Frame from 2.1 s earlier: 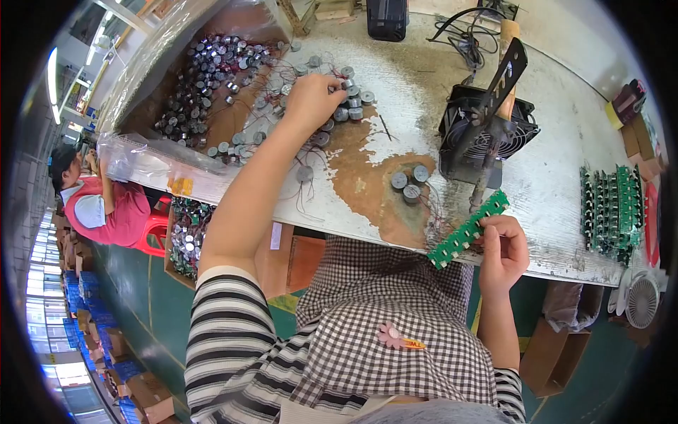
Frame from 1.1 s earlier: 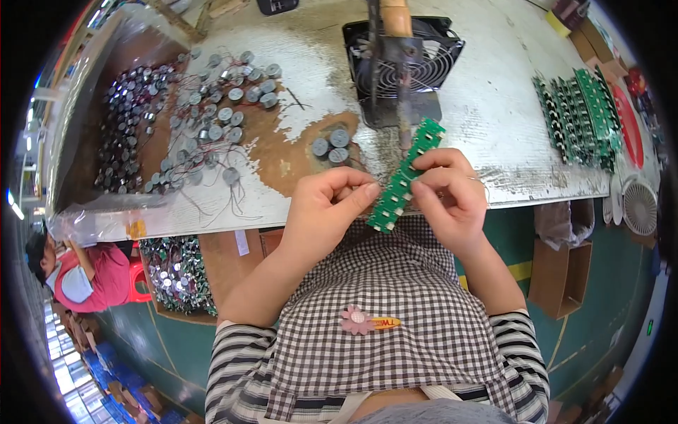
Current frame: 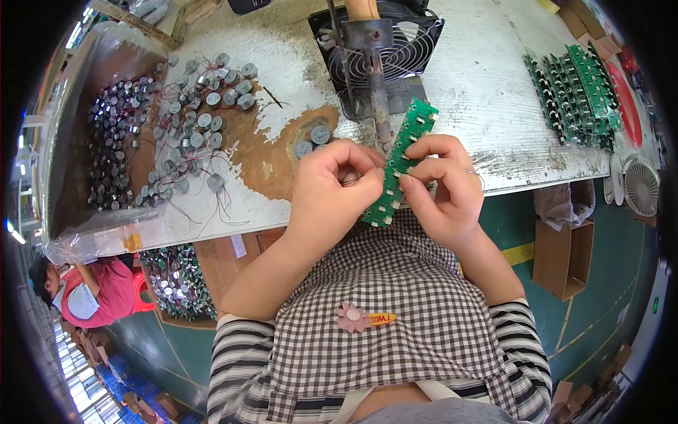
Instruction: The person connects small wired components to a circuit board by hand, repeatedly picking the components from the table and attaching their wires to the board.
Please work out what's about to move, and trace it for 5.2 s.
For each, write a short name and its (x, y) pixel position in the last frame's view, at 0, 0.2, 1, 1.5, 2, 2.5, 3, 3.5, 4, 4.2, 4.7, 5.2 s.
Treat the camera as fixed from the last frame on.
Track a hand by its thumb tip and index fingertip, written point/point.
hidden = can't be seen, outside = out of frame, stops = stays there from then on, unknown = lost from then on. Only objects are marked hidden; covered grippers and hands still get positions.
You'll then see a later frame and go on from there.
green circuit board strip: (400, 164) (399, 163) (398, 165) (390, 162) (391, 178) (396, 173) (387, 181) (384, 178) (387, 175) (389, 175) (390, 171) (390, 181)
small round wired motor: (350, 177) (348, 178) (345, 177) (339, 177) (321, 155) (321, 155) (321, 155) hidden hidden hidden hidden hidden
left hand: (380, 175)/(374, 175) (378, 174)/(371, 175) (378, 162)/(372, 163) (370, 161)/(364, 165) (251, 90)/(237, 93) (231, 80)/(228, 80) (283, 147)/(287, 148) (365, 176)/(362, 171) (374, 168)/(369, 164) (377, 167)/(371, 168) (380, 161)/(377, 162) (381, 177)/(373, 176)
right hand: (404, 177)/(414, 175) (404, 176)/(414, 173) (405, 175)/(412, 175) (394, 173)/(403, 170) (427, 156)/(428, 158) (427, 148)/(427, 151) (425, 168)/(424, 167) (404, 182)/(416, 176) (404, 173)/(412, 172) (405, 174)/(413, 172) (402, 167)/(412, 167) (407, 180)/(417, 179)

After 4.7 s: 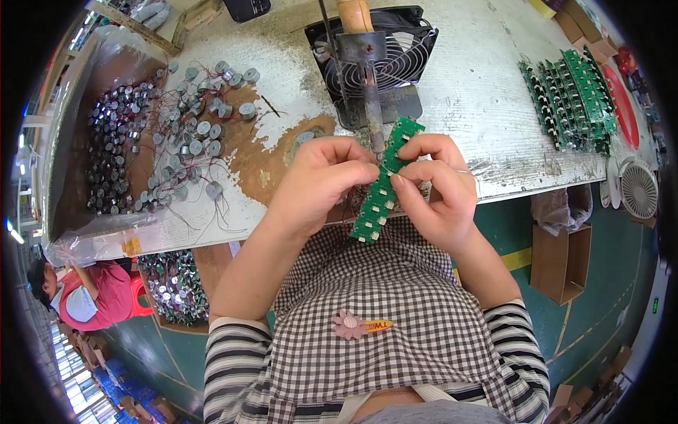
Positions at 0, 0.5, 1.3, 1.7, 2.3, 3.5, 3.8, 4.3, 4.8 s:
green circuit board strip: (386, 180) (385, 190) (386, 201) (382, 199) (377, 201) (370, 201) (377, 198) stops
small round wired motor: hidden hidden (353, 181) (324, 171) (324, 171) hidden hidden hidden hidden
thin solder wire: (404, 175) (411, 190) hidden hidden hidden (403, 181) (401, 177) (403, 183) (398, 170)
left hand: (376, 170)/(373, 171) (377, 186)/(369, 185) (374, 187)/(369, 185) (232, 120)/(232, 110) (259, 143)/(255, 112) (352, 171)/(350, 169) (374, 172)/(369, 175) (373, 178)/(369, 177) (376, 171)/(369, 169)
right hand: (398, 177)/(407, 177) (402, 189)/(412, 188) (417, 172)/(423, 171) (413, 165)/(417, 164) (403, 171)/(409, 173) (398, 187)/(404, 183) (397, 180)/(404, 179) (397, 185)/(405, 182) (396, 175)/(401, 172)

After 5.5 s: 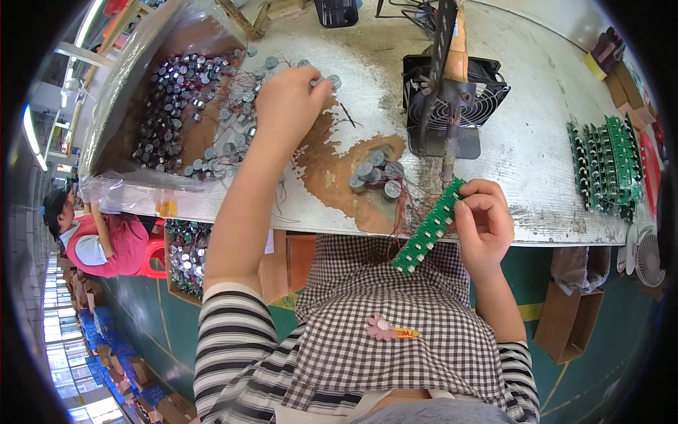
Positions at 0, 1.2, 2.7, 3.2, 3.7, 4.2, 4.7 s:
green circuit board strip: (429, 227) (425, 230) (422, 232) stops
small round wired motor: hidden (362, 236) (404, 195) (403, 200) (405, 193) (403, 204) hidden
thin solder wire: hidden (453, 204) (455, 212) (458, 221) (453, 205) (453, 222) (454, 210)
left hand: (337, 82)/(319, 78) (386, 197)/(386, 199) (432, 200)/(430, 202) (429, 207)/(427, 206) (432, 197)/(429, 197) (431, 207)/(427, 207) (434, 201)/(430, 202)
right hand: (459, 204)/(464, 206) (449, 209)/(451, 207) (449, 213)/(457, 213) (451, 221)/(459, 218) (450, 209)/(456, 208) (448, 222)/(456, 219) (451, 213)/(456, 214)

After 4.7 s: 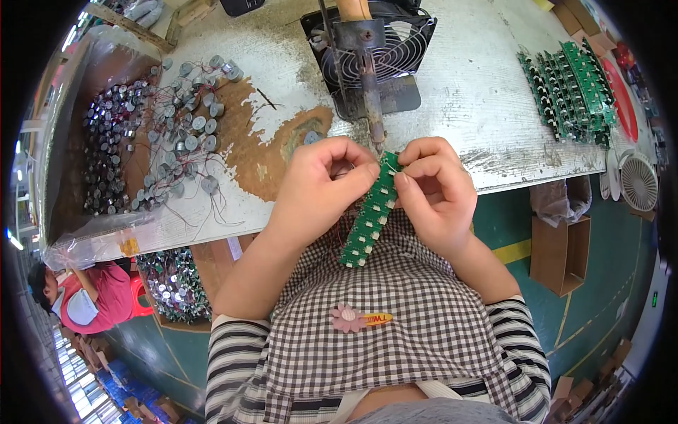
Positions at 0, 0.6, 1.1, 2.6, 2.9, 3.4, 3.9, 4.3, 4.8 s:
green circuit board strip: (372, 210) (372, 209) (372, 209) (368, 209) (362, 217) (363, 216) (363, 215) (366, 215) (307, 189)
thin solder wire: (402, 173) (396, 169) (399, 172) (394, 171) (387, 183) (388, 178) (388, 177) (395, 170) hidden
left hand: (375, 168)/(372, 170) (369, 171)/(369, 169) (373, 169)/(370, 168) (371, 164)/(365, 162) (367, 175)/(361, 173) (369, 170)/(366, 166) (369, 168)/(364, 165) (327, 146)/(315, 113) (241, 177)/(247, 160)
right hand: (398, 177)/(405, 177) (393, 174)/(401, 171) (396, 176)/(404, 175) (390, 175)/(401, 171) (384, 187)/(395, 182) (386, 182)/(396, 178) (386, 181)/(396, 177) (391, 177)/(402, 175) (397, 228)/(398, 222)

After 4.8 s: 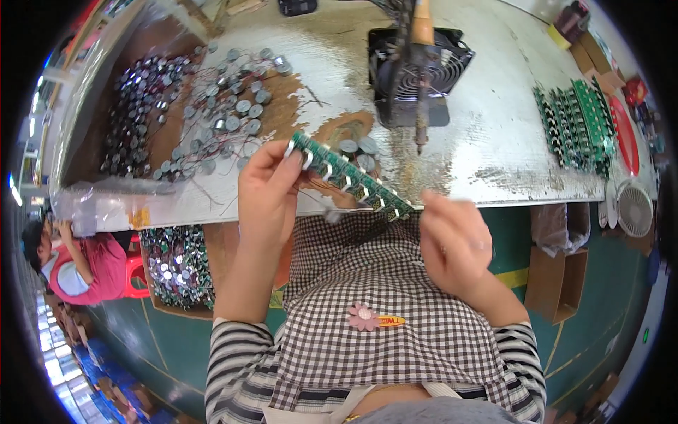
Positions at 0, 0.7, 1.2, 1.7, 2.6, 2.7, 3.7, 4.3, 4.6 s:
green circuit board strip: (351, 178) (311, 185) (320, 180) (326, 169) (322, 168) (325, 175) (147, 234) hidden hidden
left hand: (291, 157)/(299, 143) (296, 178)/(313, 175) (305, 168)/(312, 170) (306, 151)/(328, 160) (314, 173)/(329, 181) (317, 175)/(332, 188) (156, 235)/(155, 244) (376, 267)/(385, 247) (423, 260)/(431, 247)
right hand: (425, 223)/(429, 214) (319, 207)/(322, 202) (330, 199)/(330, 186) (344, 189)/(345, 177) (353, 190)/(349, 191) (346, 196)/(344, 198) (362, 233)/(359, 227) (575, 163)/(583, 163) (600, 134)/(606, 135)

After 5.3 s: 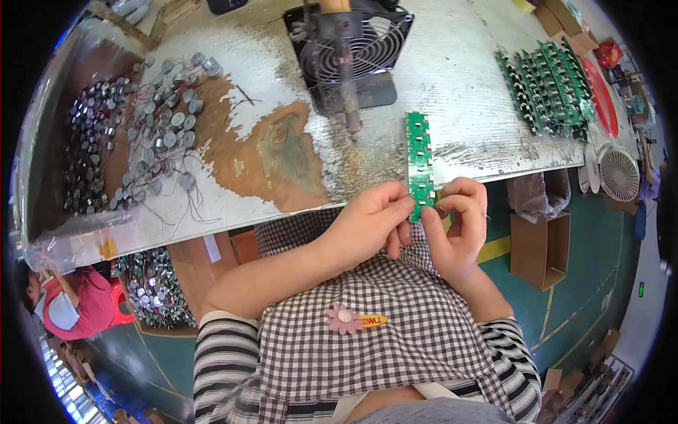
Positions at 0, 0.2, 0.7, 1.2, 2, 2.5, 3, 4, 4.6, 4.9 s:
green circuit board strip: (420, 166) (398, 175) (364, 184) (402, 113) (399, 111) (400, 113) (402, 109) (401, 103) (400, 112) (396, 116)
small round wired motor: hidden hidden hidden hidden hidden hidden (307, 241) (328, 222) stops
thin solder wire: hidden hidden hidden hidden hidden hidden (409, 167) (391, 165) (392, 174) (395, 189)
left hand: (411, 198)/(411, 216) (397, 207)/(395, 222) (295, 173)/(277, 154) (216, 144)/(214, 118) (222, 80)/(217, 75) (211, 72)/(206, 72) (298, 178)/(307, 173) (348, 155)/(345, 157) (351, 163)/(349, 163) (352, 166)/(350, 166)
right hand: (428, 209)/(440, 207) (415, 219)/(416, 218) (406, 206)/(408, 209) (423, 149)/(428, 149) (417, 152)/(423, 154) (412, 151)/(419, 153) (405, 171)/(413, 169) (386, 165)/(398, 167) (386, 175)/(401, 177) (387, 186)/(403, 184)

